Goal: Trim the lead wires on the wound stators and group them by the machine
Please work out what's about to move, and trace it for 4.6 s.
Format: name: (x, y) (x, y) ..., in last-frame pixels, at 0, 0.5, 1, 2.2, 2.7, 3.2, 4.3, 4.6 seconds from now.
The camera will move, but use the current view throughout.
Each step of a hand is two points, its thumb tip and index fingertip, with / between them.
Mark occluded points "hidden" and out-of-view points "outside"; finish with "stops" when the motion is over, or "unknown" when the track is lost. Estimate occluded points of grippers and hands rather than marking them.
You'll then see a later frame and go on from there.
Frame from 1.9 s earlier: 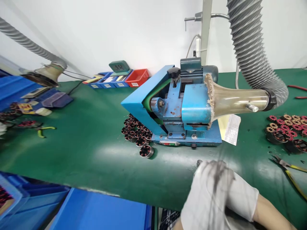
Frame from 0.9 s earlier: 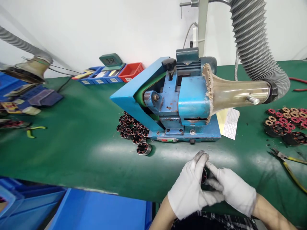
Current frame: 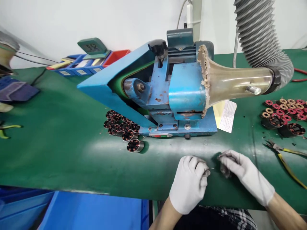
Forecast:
wound stator in metal ring: (202, 175) (202, 175) (204, 174) (204, 188) (209, 184) (202, 198) (193, 165) (195, 168)
small gray abrasive sheet: (224, 169) (219, 157) (217, 167) (228, 179) (232, 182) (227, 177) (212, 161) (206, 172)
left hand: (201, 175)/(207, 174) (202, 173)/(208, 173) (203, 172)/(209, 174) (209, 191)/(205, 172) (205, 190)/(210, 169) (209, 203)/(217, 198) (200, 176)/(192, 154) (190, 178)/(196, 154)
right hand: (217, 161)/(216, 165) (222, 160)/(216, 163) (214, 170)/(209, 166) (216, 171)/(218, 185) (221, 175)/(218, 184) (221, 175)/(218, 183) (214, 162)/(210, 162) (207, 179)/(194, 177)

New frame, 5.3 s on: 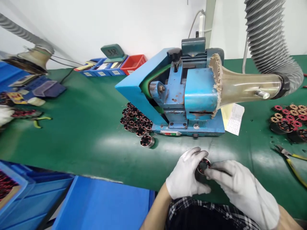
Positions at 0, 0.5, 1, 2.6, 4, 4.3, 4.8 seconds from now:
wound stator in metal ring: (203, 167) (204, 167) (207, 165) (206, 166) (210, 167) (211, 170) (211, 171)
small gray abrasive sheet: (218, 171) (223, 171) hidden (218, 155) hidden (227, 179) (221, 166)
left hand: (208, 187)/(208, 154) (210, 176)/(208, 159) (219, 198)/(208, 153) (207, 175)/(207, 151) (213, 173)/(214, 158) (209, 172)/(216, 170) (209, 171)/(216, 172)

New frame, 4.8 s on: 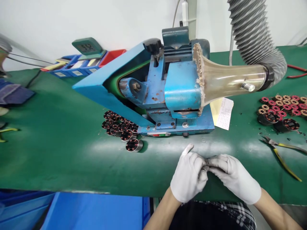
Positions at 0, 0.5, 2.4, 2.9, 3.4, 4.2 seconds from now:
wound stator in metal ring: (202, 169) (200, 171) hidden (206, 179) (201, 181) (192, 168)
small gray abrasive sheet: (212, 164) (223, 165) (226, 179) (225, 177) (221, 177) (207, 156)
right hand: (210, 167)/(205, 167) (218, 163)/(214, 161) (217, 170)/(221, 183) (215, 169)/(220, 183) (211, 168)/(215, 180) (212, 155)/(208, 160)

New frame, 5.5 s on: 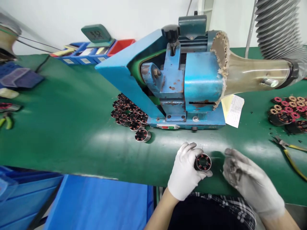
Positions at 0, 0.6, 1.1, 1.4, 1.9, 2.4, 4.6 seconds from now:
wound stator in metal ring: (203, 163) (202, 165) (209, 166) (210, 166) (207, 163) (206, 160) (207, 170)
small gray abrasive sheet: (233, 172) (241, 162) (218, 174) (217, 164) (235, 161) hidden (229, 169)
left hand: (210, 174)/(204, 155) (209, 177)/(207, 153) (217, 179)/(214, 146) (207, 171)/(214, 163) (207, 169)/(213, 169) (205, 170)/(211, 169) (207, 179)/(213, 162)
right hand: (228, 160)/(223, 157) (229, 159)/(225, 159) (218, 171)/(206, 157) (213, 164)/(216, 173) (227, 160)/(223, 158) (220, 165)/(215, 169) (219, 166)/(220, 173)

